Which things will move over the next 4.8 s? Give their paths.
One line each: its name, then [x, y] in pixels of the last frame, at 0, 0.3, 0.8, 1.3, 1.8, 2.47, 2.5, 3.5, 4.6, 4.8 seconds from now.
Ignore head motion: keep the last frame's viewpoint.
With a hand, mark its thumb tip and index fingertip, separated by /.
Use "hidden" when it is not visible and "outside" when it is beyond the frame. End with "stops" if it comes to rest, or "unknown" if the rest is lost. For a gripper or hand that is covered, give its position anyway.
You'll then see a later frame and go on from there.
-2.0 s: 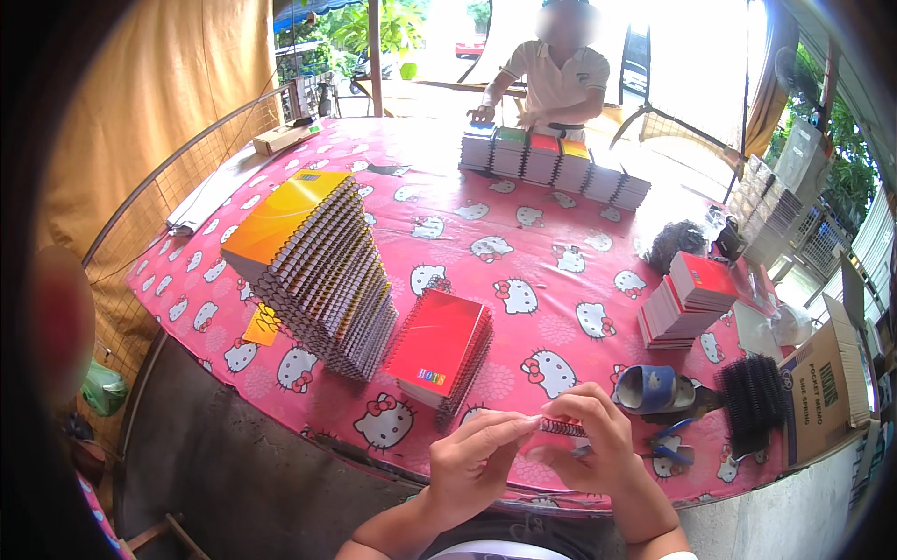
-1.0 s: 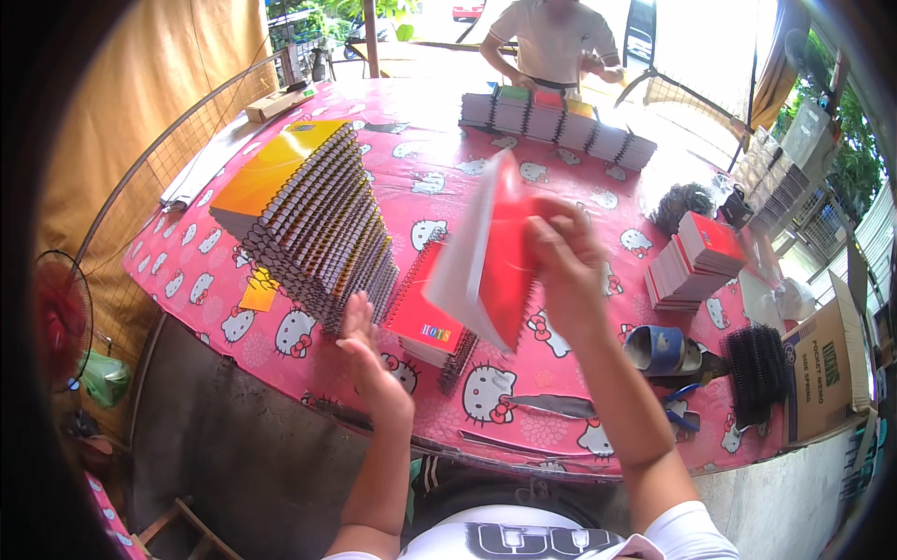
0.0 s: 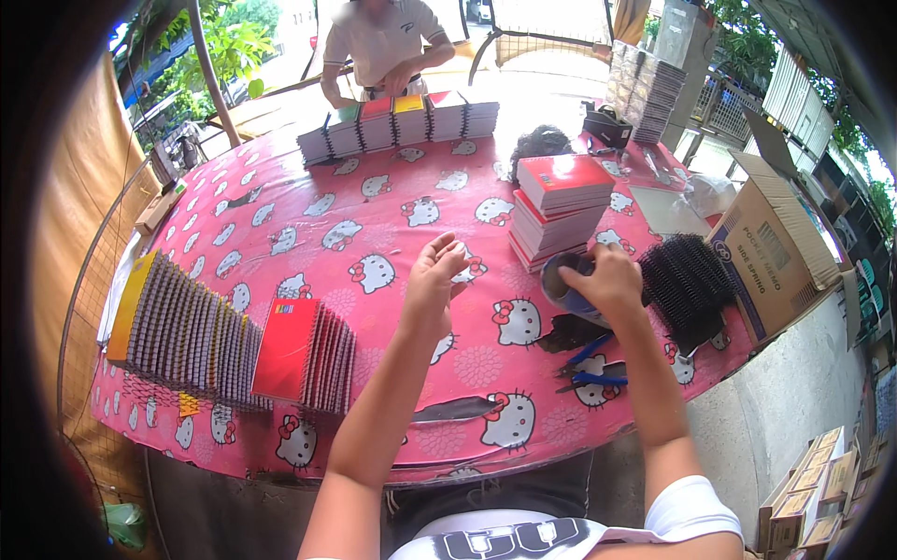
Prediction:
stack of unbound red notebooks: [558, 210] [558, 210] [559, 210] [435, 283] [479, 353] stops
red spiral notebook: hidden hidden hidden hidden [467, 307] [474, 287] [476, 282] [491, 294] [486, 291] [478, 287]
black spiral binding coil: hidden hidden hidden hidden hidden [617, 262] [610, 260] [570, 268] [537, 263] [580, 273]
left hand: [461, 247]/[452, 234] [499, 216]/[488, 224] [488, 208]/[512, 237] [380, 292]/[408, 290] [373, 290]/[370, 261] [479, 252]/[484, 241] [480, 249]/[485, 237] [496, 269]/[492, 252] [500, 277]/[490, 255] [492, 278]/[477, 251]
right hand: [558, 277]/[588, 259] [593, 212]/[605, 223] [604, 181]/[568, 217] [498, 240]/[468, 286] [629, 278]/[637, 273] [605, 266]/[604, 249] [604, 267]/[602, 249] [558, 270]/[549, 256] [536, 254]/[538, 237] [620, 237]/[621, 218]

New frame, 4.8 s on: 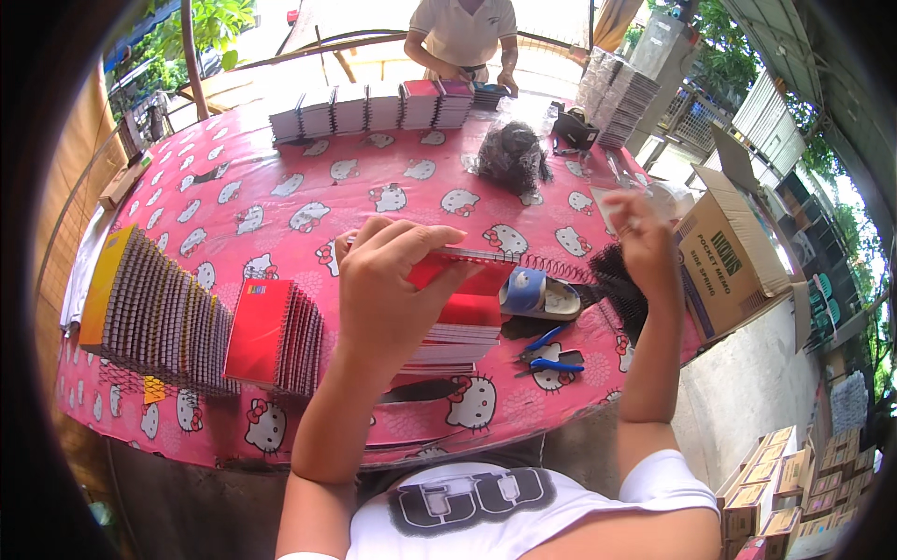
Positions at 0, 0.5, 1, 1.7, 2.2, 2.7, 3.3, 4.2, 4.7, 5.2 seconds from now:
blue and white slipper: [537, 295] [600, 190] [558, 209] [492, 186] [554, 251] [532, 279] stops
blue-handled cutting pliers: [540, 357] [540, 357] [540, 357] [540, 357] [540, 357] [553, 349] [470, 386] [508, 380] stops
red spiral notebook: [460, 273] [469, 271] [468, 272] [463, 265] [461, 266] [430, 282] [425, 285] [258, 330] stops
red spiral notebook: hidden hidden hidden hidden hidden hidden hidden [445, 286] [462, 282] [472, 283]
black spiral binding coil: [549, 266] [540, 261] [519, 259] [490, 239] [476, 237] [468, 288] [460, 278] hidden hidden hidden
black spiral binding coil: hidden hidden hidden hidden hidden hidden hidden hidden [584, 262] [553, 262]
left hand: [468, 266]/[457, 240] [473, 262]/[452, 235] [475, 264]/[451, 240] [421, 247]/[400, 213] [416, 233]/[408, 223] [462, 337]/[452, 327] [422, 332]/[410, 341] [357, 261]/[359, 236] [460, 252]/[459, 240] [475, 255]/[472, 243]
right hand: [583, 235]/[585, 219] [567, 214]/[564, 187] [552, 219]/[548, 190] [542, 211]/[532, 175] [554, 268]/[559, 241] [546, 373]/[555, 340] [491, 390]/[466, 380] [618, 279]/[617, 270] [573, 270]/[576, 249] [532, 266]/[532, 244]

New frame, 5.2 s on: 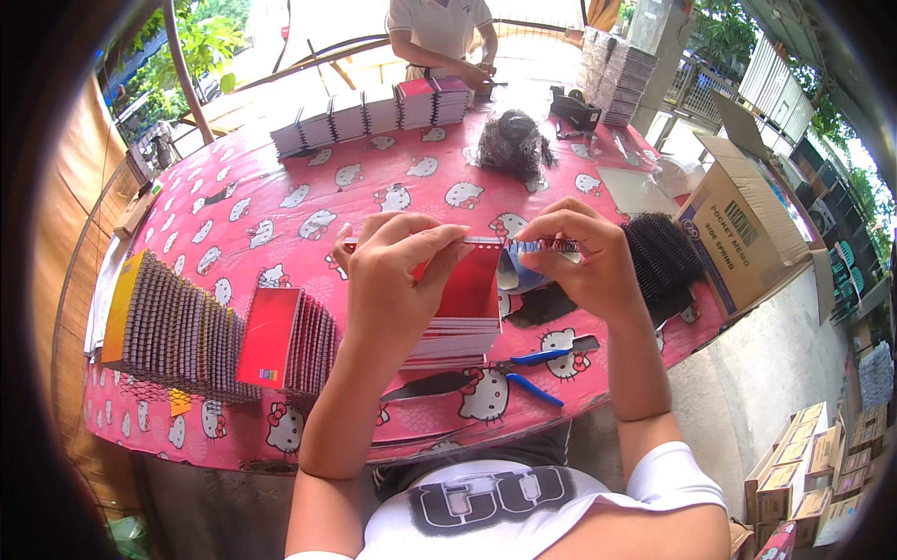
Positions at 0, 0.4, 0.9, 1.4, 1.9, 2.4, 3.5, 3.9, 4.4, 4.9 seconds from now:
blue and white slipper: [527, 269] [527, 269] [527, 269] [618, 178] [556, 193] [463, 175] [522, 276] stops
red spiral notebook: [462, 274] [463, 271] [456, 279] [461, 276] [467, 269] [448, 267] [427, 273] [419, 274] [414, 275] [363, 279]
black spiral binding coil: [547, 246] [509, 240] [534, 254] [535, 262] [529, 251] [477, 238] [418, 238] [414, 241] [402, 246] [388, 251]
left hand: [464, 246]/[460, 234] [462, 254]/[452, 233] [452, 258]/[442, 236] [455, 262]/[434, 240] [468, 256]/[446, 224] [395, 253]/[380, 223] [414, 262]/[402, 225] [403, 263]/[393, 232] [407, 262]/[387, 241] [358, 273]/[317, 256]
right hand: [526, 253]/[523, 230] [506, 249]/[509, 225] [554, 201]/[541, 178] [568, 208]/[556, 176] [541, 218]/[534, 188] [497, 196]/[478, 159] [433, 294]/[436, 246] [397, 255]/[388, 215] [409, 241]/[405, 237] [359, 274]/[365, 246]

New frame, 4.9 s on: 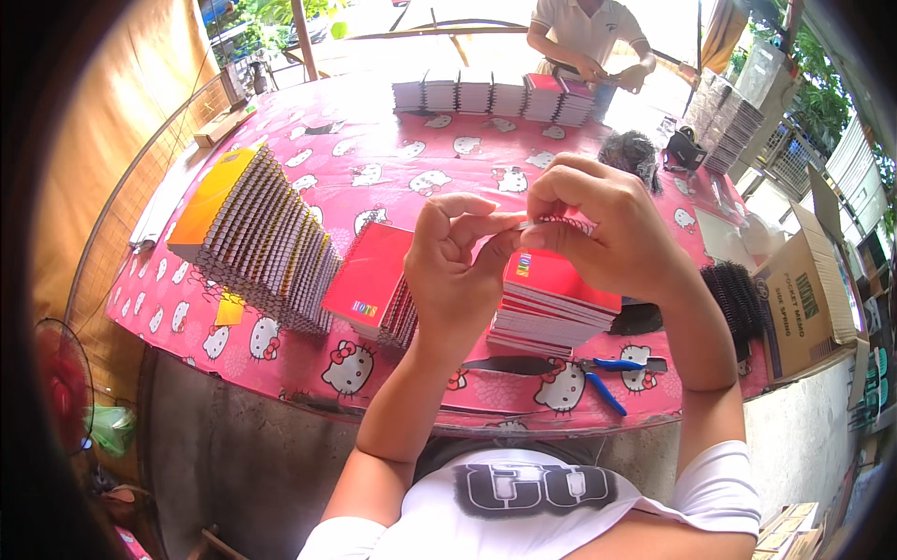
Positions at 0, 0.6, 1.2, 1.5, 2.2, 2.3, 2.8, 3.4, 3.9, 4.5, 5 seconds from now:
blue and white slipper: [638, 283] [638, 283] [638, 283] [638, 283] [638, 283] [638, 283] [638, 283] [638, 283] [638, 283] [723, 245] [623, 202]
red spiral notebook: [540, 238] [494, 253] [362, 246] [374, 275] [392, 263] stops
red spiral notebook: hidden hidden hidden [572, 271] [572, 271] [560, 274] [587, 266] [592, 278] [585, 280] [587, 274] [591, 263]
black spiral binding coil: [561, 221] [491, 250] [419, 280] [403, 290] hidden hidden hidden hidden hidden hidden hidden
black spiral binding coil: hidden hidden hidden hidden hidden hidden [674, 274] [646, 266] [626, 272] [639, 273] [639, 254]
left hand: [515, 234]/[484, 204] [479, 232]/[437, 211] [259, 309]/[280, 266] [307, 289]/[339, 282] [574, 238]/[579, 209] [569, 244]/[569, 220] [595, 248]/[594, 227] [604, 262]/[603, 244] [604, 270]/[603, 252] [600, 266]/[594, 226] [590, 237]/[581, 195]
right hand: [532, 233]/[546, 210] [495, 228]/[497, 211] [388, 192]/[390, 158] [403, 239]/[402, 226] [686, 296]/[695, 294] [686, 298]/[694, 294] [658, 277]/[663, 255] [639, 272]/[642, 260] [632, 270]/[637, 259] [674, 259]/[671, 235] [648, 226]/[643, 190]

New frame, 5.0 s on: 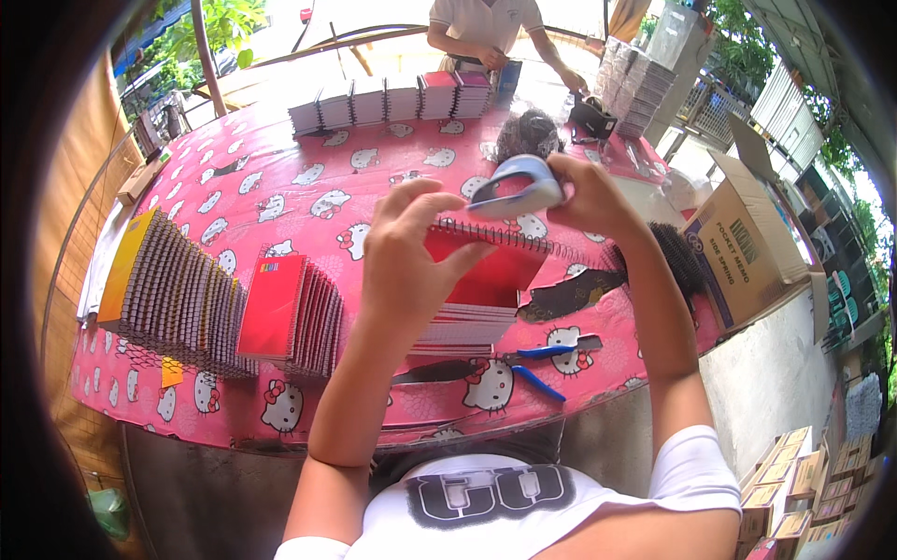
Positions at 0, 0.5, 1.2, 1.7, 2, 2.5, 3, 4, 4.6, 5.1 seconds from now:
blue and white slipper: [516, 189] [510, 170] [554, 262] stops
blue-handled cutting pliers: [527, 363] [527, 363] [527, 363] [543, 360] [503, 351] [512, 374] stops
red spiral notebook: [484, 260] [470, 269] [468, 264] [445, 268] [451, 270] [255, 301] [271, 302] stops
red spiral notebook: hidden hidden hidden hidden hidden [458, 278] [458, 278] [477, 265] [486, 259] [489, 257]
black spiral binding coil: [530, 242] [502, 250] [478, 231] [481, 266] [487, 269] hidden hidden hidden hidden hidden
black spiral binding coil: hidden hidden hidden hidden hidden hidden hidden [575, 258] [566, 228] [569, 218]
left hand: [474, 235]/[455, 194] [412, 250]/[400, 216] [422, 244]/[410, 212] [476, 320]/[465, 305] [472, 324]/[468, 313] [222, 332]/[228, 337] [230, 325]/[223, 307] [476, 247]/[479, 239] [488, 227]/[488, 220] [488, 222]/[484, 215]
right hand: [548, 208]/[537, 173] [526, 217]/[504, 173] [560, 279]/[572, 245] [542, 376]/[546, 342] [508, 373]/[512, 333] [511, 388]/[517, 358] [609, 278]/[621, 277] [557, 257]/[556, 233] [555, 223]/[544, 214] [564, 215]/[554, 210]

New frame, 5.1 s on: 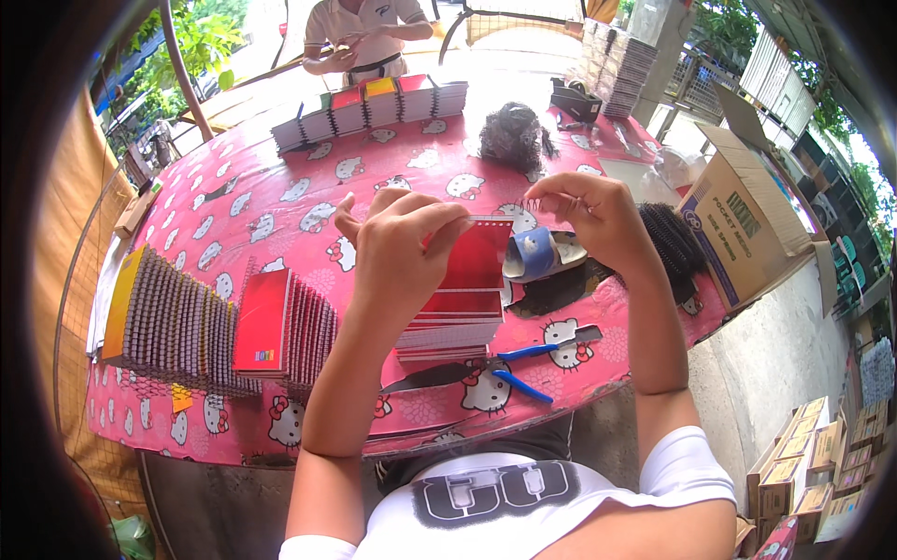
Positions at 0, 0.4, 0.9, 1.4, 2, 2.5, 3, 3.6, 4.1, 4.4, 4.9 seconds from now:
blue and white slipper: [542, 255] [542, 255] [542, 255] [542, 255] [533, 213] [536, 167] [519, 152] [459, 173] [527, 254] stops
blue-handled cutting pliers: [510, 365] [510, 365] [510, 365] [510, 365] [510, 365] [510, 365] [510, 365] [510, 365] [505, 370] [512, 363] [490, 361]
red spiral notebook: [469, 255] [470, 253] [470, 254] [470, 257] [470, 253] [471, 249] [458, 255] [458, 247] [426, 270] stops
black spiral binding coil: [547, 206] [536, 217] [520, 222] [539, 236] [541, 235] [530, 230] [503, 238] [473, 223] [466, 267] stops
left hand: [462, 220]/[458, 213] [460, 223]/[458, 207] [468, 228]/[462, 214] [461, 239]/[458, 218] [471, 241]/[456, 212] [472, 242]/[453, 207] [412, 236]/[397, 210] [402, 246]/[391, 216] [450, 317]/[454, 300] [462, 320]/[444, 313] [418, 314]/[420, 298]
right hand: [541, 203]/[530, 200] [525, 217]/[525, 215] [496, 222]/[510, 207] [500, 201]/[492, 209] [545, 246]/[560, 214] [547, 202]/[533, 162] [511, 198]/[488, 155] [500, 195]/[490, 152] [516, 385]/[523, 344] [515, 394]/[526, 344] [514, 372]/[494, 354]

